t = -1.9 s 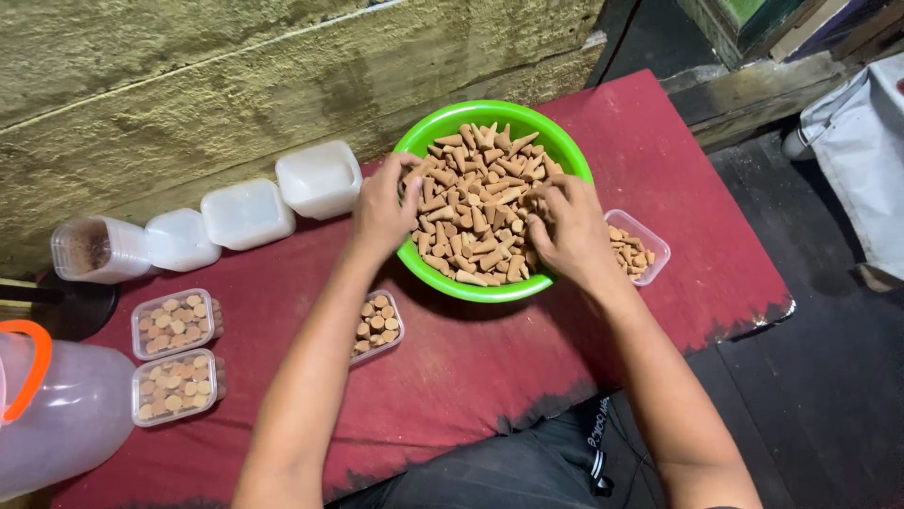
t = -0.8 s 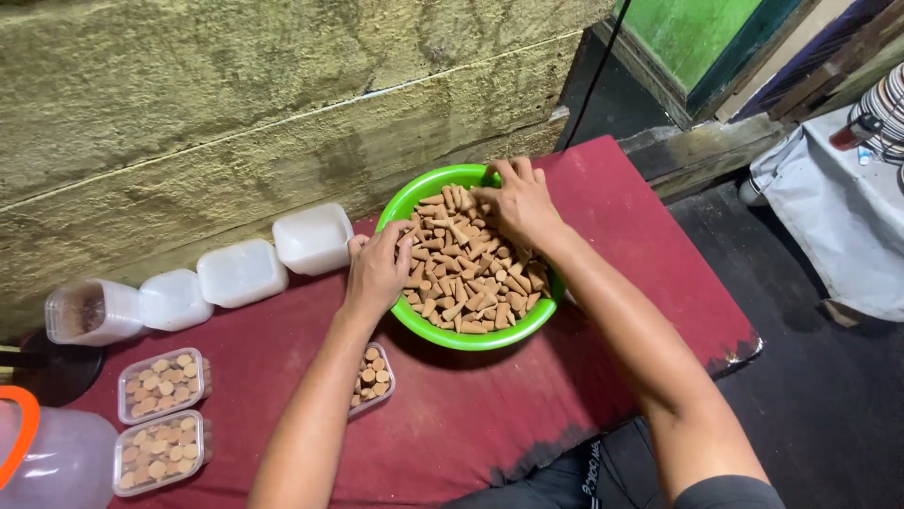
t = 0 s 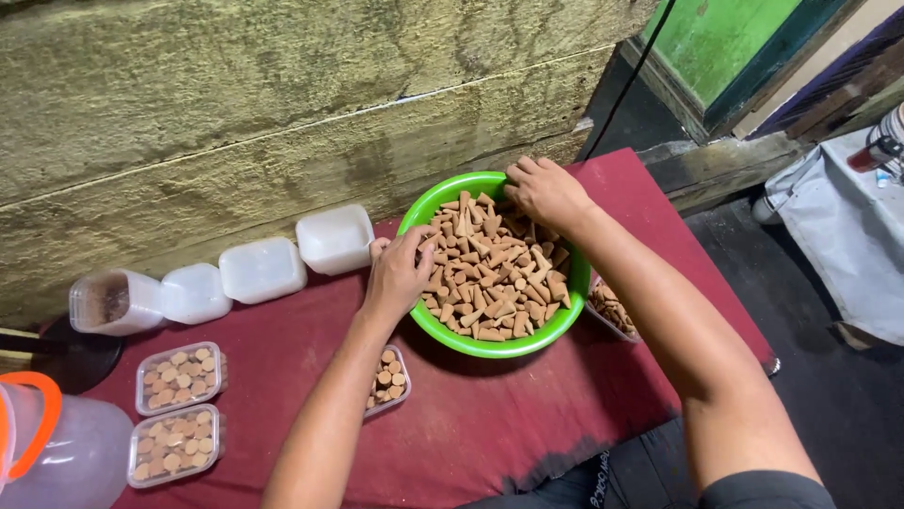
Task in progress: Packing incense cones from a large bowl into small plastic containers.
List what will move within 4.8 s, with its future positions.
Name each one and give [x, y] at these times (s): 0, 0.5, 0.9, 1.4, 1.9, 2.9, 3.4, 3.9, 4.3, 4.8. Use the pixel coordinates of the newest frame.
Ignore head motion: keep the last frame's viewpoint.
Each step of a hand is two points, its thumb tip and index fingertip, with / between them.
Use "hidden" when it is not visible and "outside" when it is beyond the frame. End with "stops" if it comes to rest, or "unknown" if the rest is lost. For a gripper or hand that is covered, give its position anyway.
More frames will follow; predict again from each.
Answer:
brown incense cone: hidden hidden [412, 261] [343, 407] hidden hidden hidden hidden hidden hidden
brown incense cone: hidden hidden [526, 225] [405, 387] hidden hidden hidden hidden hidden hidden
left hand: [432, 249]/[436, 234] [435, 250]/[437, 236] [406, 263]/[417, 251] [346, 420]/[342, 402] [354, 424]/[352, 417] [383, 416]/[385, 402] [380, 414]/[387, 401] [376, 422]/[377, 405] [293, 400]/[308, 366] [463, 278]/[455, 261]
right hand: [512, 194]/[518, 193] [497, 201]/[501, 197] [523, 231]/[511, 192] [405, 396]/[397, 381] [367, 415]/[367, 406] [400, 397]/[394, 395] [399, 397]/[400, 396] [412, 403]/[408, 391] [513, 344]/[506, 330] [545, 288]/[538, 277]

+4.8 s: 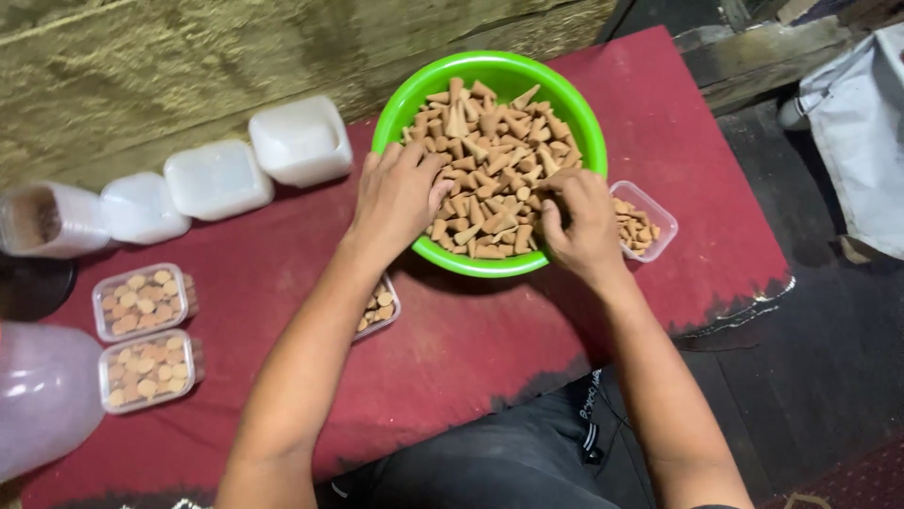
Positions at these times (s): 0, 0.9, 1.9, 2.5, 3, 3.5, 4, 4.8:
small clear plastic container of incense cones: [373, 307] [373, 307] [373, 307] [373, 307] [373, 307] [373, 307] [359, 305] [355, 307]
brown incense cone: hidden hidden [302, 241] [318, 321] [321, 324] hidden hidden hidden
left hand: [452, 187]/[442, 168] [467, 188]/[465, 188] [304, 263]/[305, 217] [316, 335]/[321, 314] [322, 332]/[321, 314] [314, 341]/[323, 312] [348, 350]/[335, 321] [354, 355]/[334, 312]
right hand: [546, 199]/[539, 185] [506, 217]/[510, 207] [451, 227]/[446, 211] [326, 326]/[322, 320] [332, 327]/[336, 323] [335, 323]/[332, 322] [377, 344]/[354, 290] [392, 334]/[356, 302]

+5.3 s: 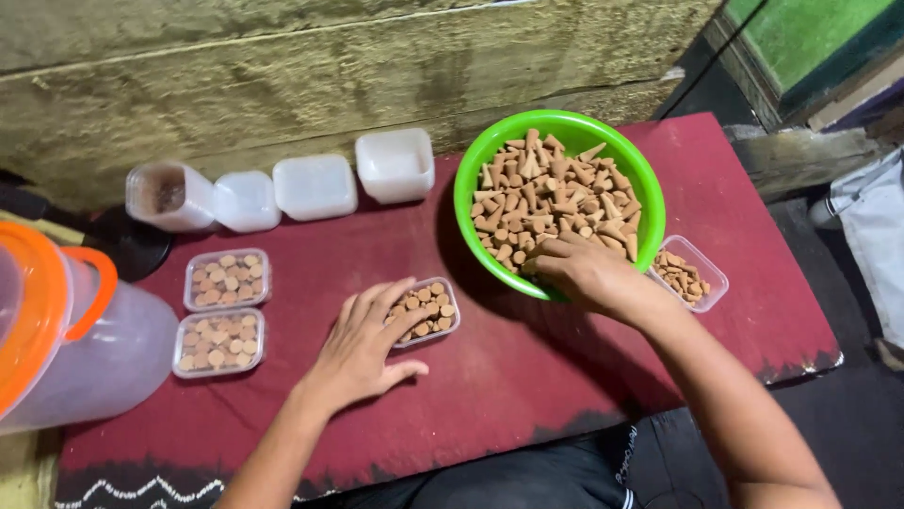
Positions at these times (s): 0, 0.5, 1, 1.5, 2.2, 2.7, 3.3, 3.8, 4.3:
left hand: [427, 375]/[427, 315] [419, 352]/[426, 315] [415, 345]/[421, 312] [416, 344]/[418, 301] [410, 344]/[406, 312] [408, 340]/[418, 307] [386, 330]/[385, 294] [357, 299]/[369, 298] [375, 296]/[375, 301]
right hand: [539, 275]/[538, 279] [517, 302]/[499, 280] [433, 318]/[435, 311] [427, 319]/[428, 318] [424, 316]/[434, 323] [426, 322]/[433, 327] [427, 320]/[425, 318] [503, 270]/[496, 261] [540, 250]/[532, 230]

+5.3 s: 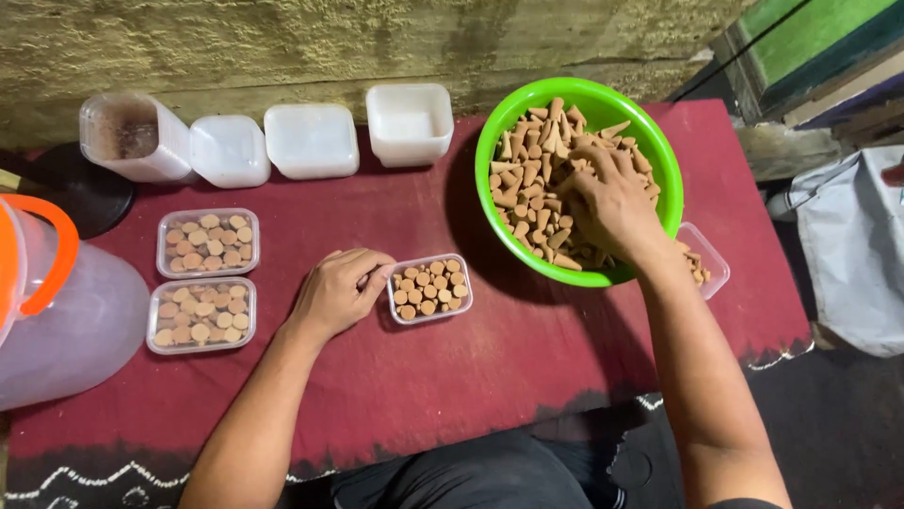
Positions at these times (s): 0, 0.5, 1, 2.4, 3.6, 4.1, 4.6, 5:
small clear plastic container of incense cones: [428, 288] [435, 286] [430, 287] [427, 288] [410, 257] stops
left hand: [390, 268]/[394, 269] [403, 297]/[395, 253] [409, 322]/[409, 263] [406, 315]/[407, 245] [380, 284]/[394, 246] [387, 292]/[397, 257] stops
right hand: [571, 199]/[565, 191] [493, 262]/[473, 252] [425, 254]/[420, 244] [402, 270]/[405, 273] [431, 263]/[422, 216] [429, 262]/[422, 223] [428, 259]/[409, 247] [428, 260]/[409, 244]

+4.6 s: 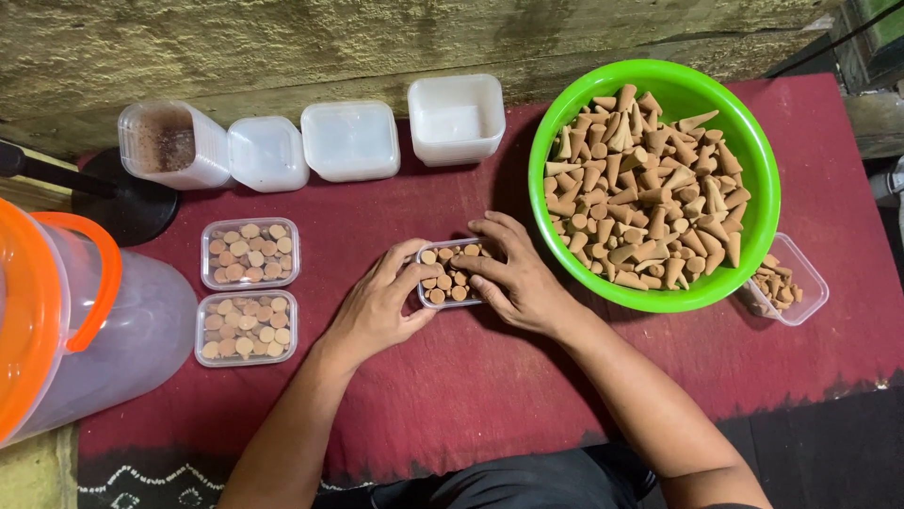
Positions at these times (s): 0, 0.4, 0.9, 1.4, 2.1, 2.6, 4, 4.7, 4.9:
left hand: [430, 307]/[439, 275] [431, 307]/[437, 275] [433, 313]/[438, 277] [436, 314]/[441, 278] [435, 310]/[429, 281] [434, 312]/[432, 280] [437, 310]/[450, 277] [445, 308]/[456, 274] [452, 313]/[451, 273]
right hand: [474, 275]/[454, 261] [475, 277]/[454, 259] [575, 213]/[572, 188] [583, 136]/[580, 117] [443, 278]/[453, 270] [444, 269]/[454, 262] [466, 324]/[458, 267] [487, 305]/[495, 257] [489, 307]/[501, 274]

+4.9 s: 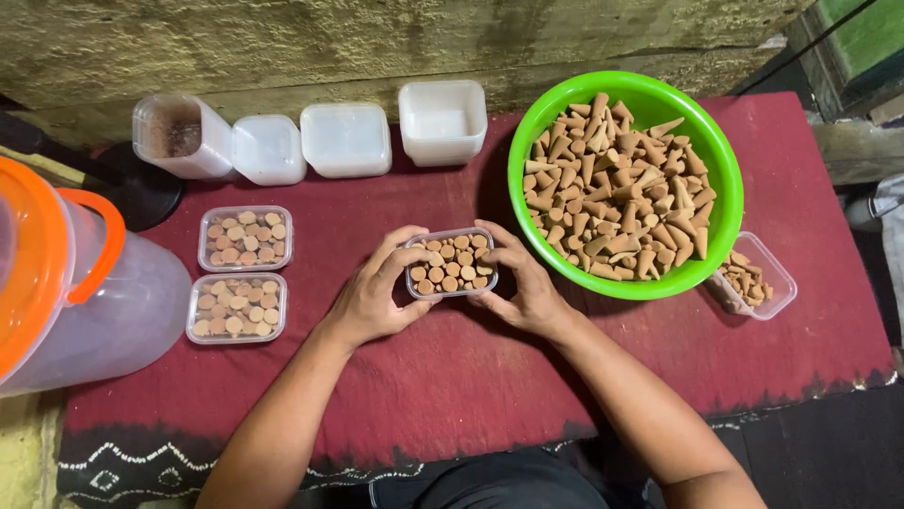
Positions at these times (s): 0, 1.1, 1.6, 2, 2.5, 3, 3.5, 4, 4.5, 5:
small clear plastic container of incense cones: [449, 263] [441, 265] [459, 272] [455, 278] [457, 286] [445, 274] stops
left hand: [435, 298]/[433, 257] [422, 298]/[413, 261] [435, 306]/[438, 259] [433, 299]/[435, 242] [426, 286]/[441, 256] [425, 296]/[432, 247] [421, 296]/[437, 245] [397, 259]/[420, 240] [417, 271]/[429, 248] [421, 288]/[431, 249]
right hand: [469, 291]/[480, 257] [489, 293]/[486, 228] [487, 284]/[471, 237] [485, 284]/[475, 234] [474, 294]/[468, 245] [456, 310]/[440, 288] [451, 311]/[437, 289] [536, 286]/[526, 262] [535, 170]/[540, 157] [545, 158]/[544, 156]

